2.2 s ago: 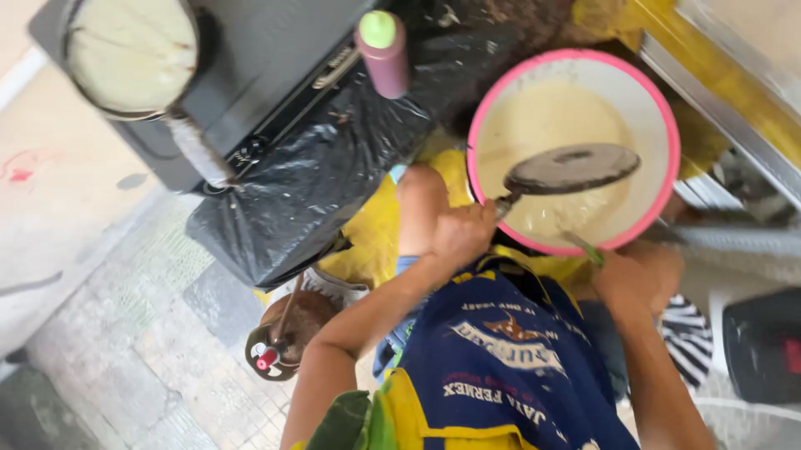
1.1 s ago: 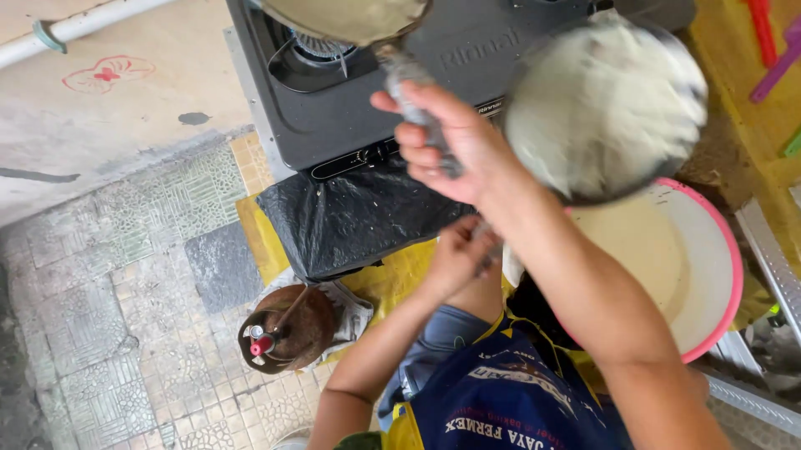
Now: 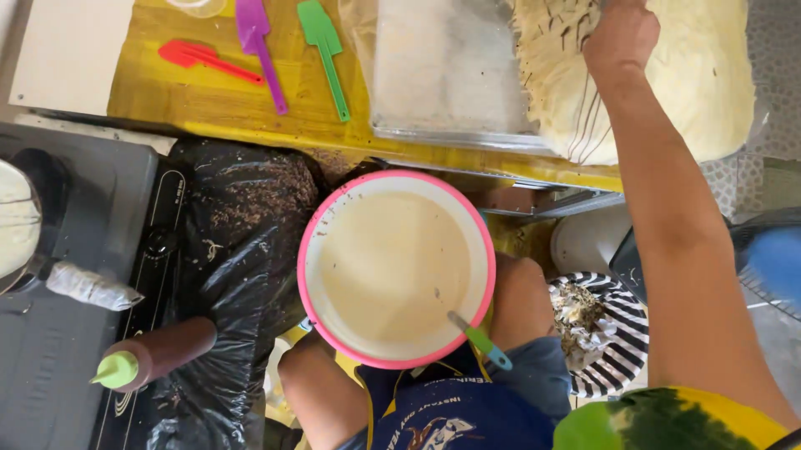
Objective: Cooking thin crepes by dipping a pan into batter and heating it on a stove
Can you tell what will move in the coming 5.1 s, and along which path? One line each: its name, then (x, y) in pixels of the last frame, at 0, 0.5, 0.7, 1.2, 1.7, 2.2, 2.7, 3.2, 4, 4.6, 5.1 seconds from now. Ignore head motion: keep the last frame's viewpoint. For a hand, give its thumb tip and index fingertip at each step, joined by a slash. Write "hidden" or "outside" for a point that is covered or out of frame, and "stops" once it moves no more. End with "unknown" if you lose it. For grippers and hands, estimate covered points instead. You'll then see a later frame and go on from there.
black crepe pan with wrapped handle: hidden hidden hidden outside (197, 435) (401, 357) (360, 346) outside (358, 311) (348, 299) (330, 295)
chocolate squeeze bottle with green cap: (160, 352) (160, 352) (160, 352) (160, 352) (246, 340) (468, 338) (458, 298) (144, 374) (158, 363) stops
ladle with green handle: (473, 335) (473, 335) (473, 335) (473, 335) (473, 335) (473, 335) (473, 335) (473, 335) (485, 299) (416, 326) (390, 311)
right hand: (608, 32)/(626, 12) (567, 20)/(576, 27) (497, 41)/(519, 50) (220, 395)/(216, 379) (255, 340)/(231, 299) (456, 366)/(453, 315) (422, 318)/(445, 263) (154, 400)/(130, 356) (517, 296)/(517, 295) (494, 331)/(472, 310) (477, 321)/(450, 308)

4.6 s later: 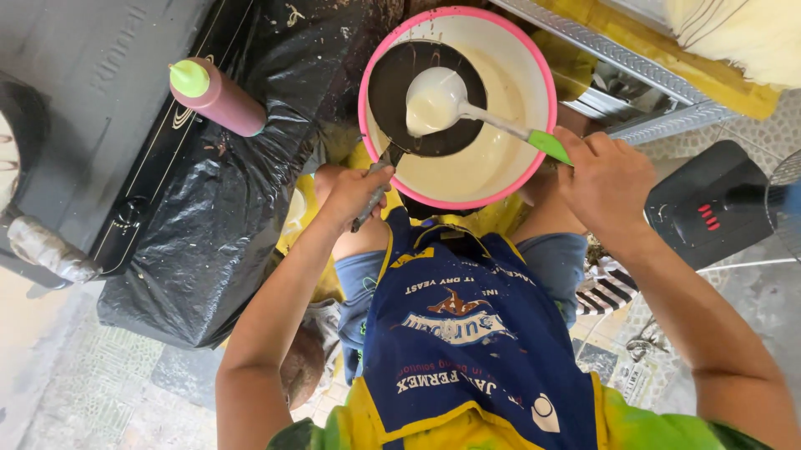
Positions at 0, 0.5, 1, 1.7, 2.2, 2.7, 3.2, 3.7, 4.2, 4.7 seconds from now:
black crepe pan with wrapped handle: (425, 99) (405, 95) (467, 107) (479, 125) (456, 114) (464, 132) (452, 129) (434, 122) outside outside
ladle with green handle: (501, 124) (489, 89) (512, 126) (538, 126) (543, 151) (519, 182) (496, 194) (517, 189) stops
left hand: (386, 170)/(385, 190) (393, 194)/(403, 209) (436, 169)/(434, 192) (438, 212)/(431, 221) (428, 206)/(424, 220) (391, 201)/(367, 207) (380, 189)/(376, 192) (398, 175)/(384, 182) (319, 65)/(332, 84) outside
right hand: (572, 157)/(563, 124) (564, 136)/(550, 105) (569, 179)/(568, 149) (587, 181)/(592, 151) (603, 215)/(604, 178) (554, 207)/(545, 193) (521, 211)/(514, 199) (363, 45)/(360, 30) outside outside

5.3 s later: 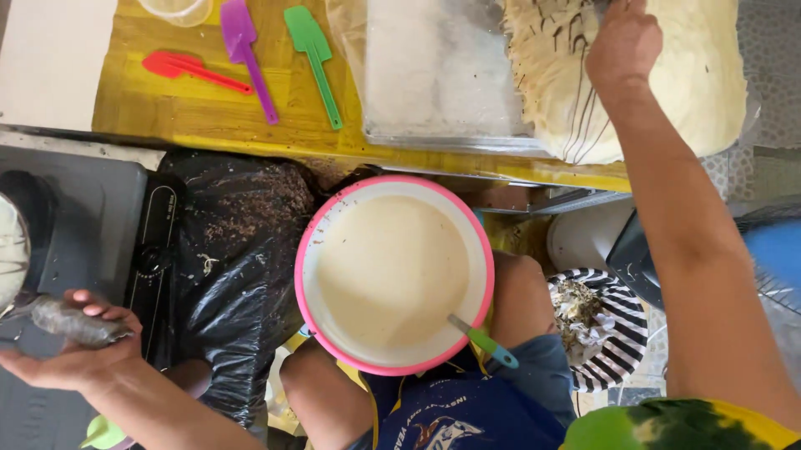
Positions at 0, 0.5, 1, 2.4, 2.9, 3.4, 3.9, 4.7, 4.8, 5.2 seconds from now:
black crepe pan with wrapped handle: (10, 254) outside stops
black crepe pan with wrapped handle: hidden hidden (20, 381) (381, 318) outside (108, 414) (316, 280) (596, 317) (597, 316) (557, 312)
chocolate squeeze bottle with green cap: (144, 406) (144, 406) hidden (492, 364) (173, 360) (165, 364) (158, 368) stops
red silicone spatula: (194, 70) (194, 70) hidden hidden hidden hidden (377, 173) (686, 390) (620, 385) (523, 257)
left hand: outside/(61, 298) (125, 358)/(178, 296) (299, 411)/(261, 393) (387, 444)/outside outside outside (350, 414)/(360, 422) (559, 407)/(547, 429) (560, 406)/(549, 429) outside
right hand: (611, 37)/(627, 9) (620, 23)/(617, 28) (262, 382)/(252, 402) (458, 383)/(448, 319) (185, 392)/(159, 334) (196, 104)/(176, 80) (410, 215)/(401, 197) (653, 410)/(663, 401) (630, 400)/(640, 391) (611, 332)/(613, 328)

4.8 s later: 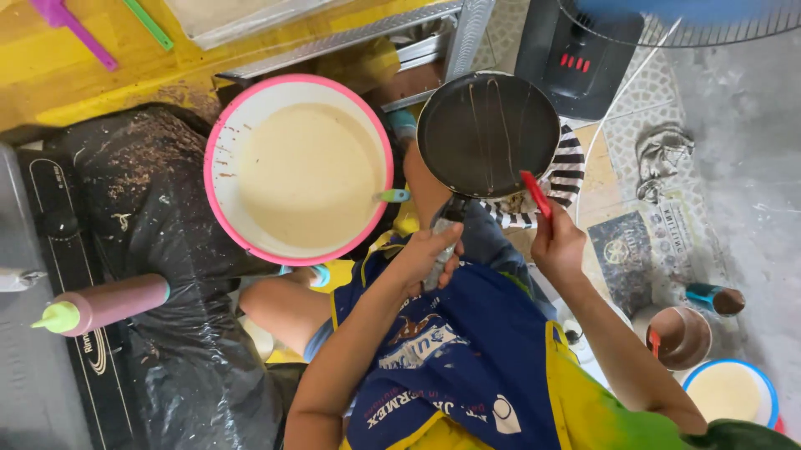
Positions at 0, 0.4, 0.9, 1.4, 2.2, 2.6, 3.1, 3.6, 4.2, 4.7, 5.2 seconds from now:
black crepe pan with wrapped handle: (488, 134) (420, 136) (178, 231) (188, 218) (246, 216) (236, 204) (218, 201) (249, 157) (290, 162) (298, 152) (275, 173)
ladle with green handle: (392, 196) (392, 196) (392, 196) (392, 196) (354, 142) (312, 169) (259, 145) (302, 161) (349, 111) (328, 122) (341, 113)
red silicone spatula: (537, 196) (410, 100) outside (202, 26) hidden hidden hidden hidden hidden hidden hidden
left hand: (455, 222)/(455, 248) (381, 271)/(388, 287) (262, 320)/(264, 315) (264, 310)/(270, 314) (278, 299)/(267, 317) (257, 276)/(272, 290) (255, 276)/(285, 277) (273, 228)/(304, 235) (308, 254)/(319, 266) (327, 257)/(341, 265) (292, 264)/(309, 275)
right hand: (547, 207)/(553, 194) (533, 157)/(537, 153) (237, 5)/outside (181, 37)/(167, 20) (382, 130)/(385, 124) (379, 161)/(342, 141) (328, 146)/(289, 136) (358, 166)/(324, 155) (398, 144)/(380, 117) (379, 153)/(351, 134) (382, 149)/(373, 121)

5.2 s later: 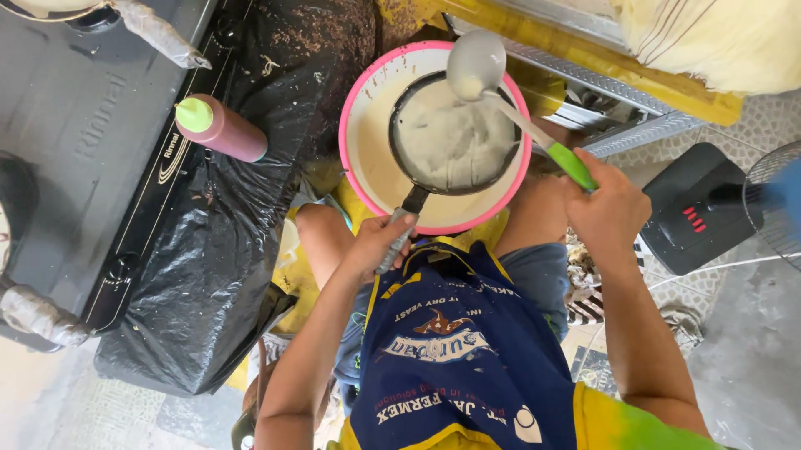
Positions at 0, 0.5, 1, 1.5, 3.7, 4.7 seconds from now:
black crepe pan with wrapped handle: (5, 244) (5, 244) (5, 244) (5, 244) hidden (179, 258)
black crepe pan with wrapped handle: (454, 132) (442, 151) (464, 137) (465, 107) hidden (11, 225)
chocolate squeeze bottle with green cap: (222, 127) (222, 127) (222, 127) (222, 127) (222, 127) (234, 139)
ladle with green handle: (523, 122) (496, 198) (481, 212) hidden (507, 229) (507, 229)
left hand: (409, 216)/(408, 233) (378, 220)/(358, 209) (377, 215)/(371, 213) (368, 218)/(369, 217) unknown
right hand: (565, 180)/(578, 154) (523, 209)/(516, 205) (485, 206)/(503, 194) (180, 303)/(180, 285) outside (226, 166)/(221, 110)

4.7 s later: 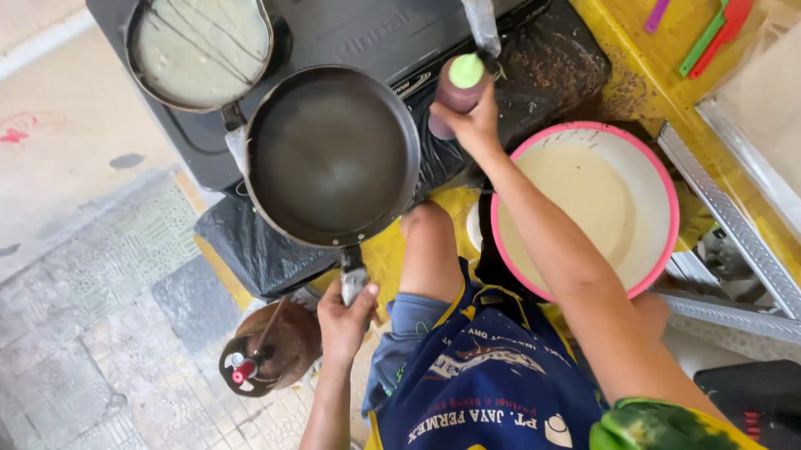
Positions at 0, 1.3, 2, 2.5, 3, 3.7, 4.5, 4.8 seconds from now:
black crepe pan with wrapped handle: (332, 155) (431, 139) (531, 187) (560, 211) (571, 195) (585, 161) (610, 240) (624, 244)
chocolate squeeze bottle with green cap: (457, 96) (598, 167) (421, 102) stops
ladle with green handle: (597, 322) (597, 322) (587, 291) (677, 303) (642, 253) (660, 253) (685, 267) (703, 266)
left hand: (375, 290)/(369, 287) (428, 286)/(426, 277) (474, 276)/(462, 272) (492, 255)/(467, 242) (514, 231)/(499, 244) (534, 241)/(533, 257) (539, 283)/(523, 290) (549, 299)/(538, 306)
right hand: (438, 112)/(474, 69) (573, 178)/(621, 127) (612, 301)/(616, 308) (728, 348)/(735, 347) (698, 326)/(698, 296) (709, 329)/(711, 298) (694, 339)/(713, 321) (721, 341)/(739, 313)

